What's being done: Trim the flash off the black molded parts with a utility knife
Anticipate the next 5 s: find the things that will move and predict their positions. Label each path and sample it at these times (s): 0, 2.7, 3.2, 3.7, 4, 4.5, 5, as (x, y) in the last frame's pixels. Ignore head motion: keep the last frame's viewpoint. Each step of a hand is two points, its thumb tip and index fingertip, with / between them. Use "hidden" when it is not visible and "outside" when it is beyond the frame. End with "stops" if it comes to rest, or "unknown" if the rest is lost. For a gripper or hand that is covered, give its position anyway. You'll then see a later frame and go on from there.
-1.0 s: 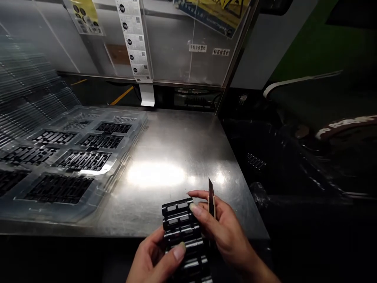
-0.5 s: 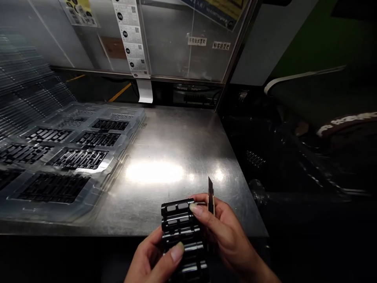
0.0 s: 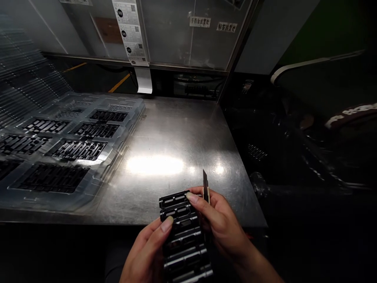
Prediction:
black molded plastic part: (184, 236) (184, 222) (151, 228) (174, 248) (174, 250) (176, 221) (168, 224)
utility knife: (206, 195) (211, 200) (205, 220) (205, 205) (195, 202) (204, 204) (202, 196)
right hand: (191, 194)/(186, 193) (199, 179)/(206, 199) (196, 204)/(186, 213) (182, 212)/(180, 229) (169, 223)/(180, 226) (186, 188)/(197, 204) (195, 191)/(192, 197)

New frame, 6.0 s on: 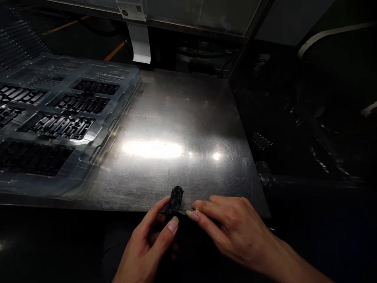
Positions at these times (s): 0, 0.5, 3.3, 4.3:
black molded plastic part: (173, 214) (173, 213) (175, 214) (178, 206)
utility knife: (197, 212) (198, 213) (201, 204) (200, 173)
left hand: (174, 215)/(170, 201) (178, 217)/(172, 201) (181, 225)/(175, 205) unknown
right hand: (193, 216)/(198, 222) (194, 216)/(198, 220) (198, 200)/(196, 214) (189, 171)/(192, 182)

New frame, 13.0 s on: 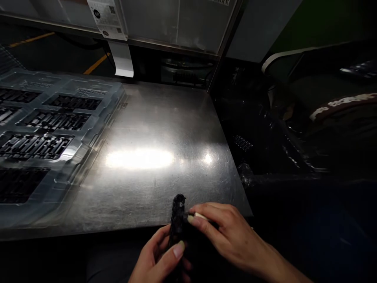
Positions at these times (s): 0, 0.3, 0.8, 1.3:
right hand: (194, 216)/(190, 226) (197, 221)/(192, 216) (199, 221)/(193, 217) (203, 221)/(200, 209)

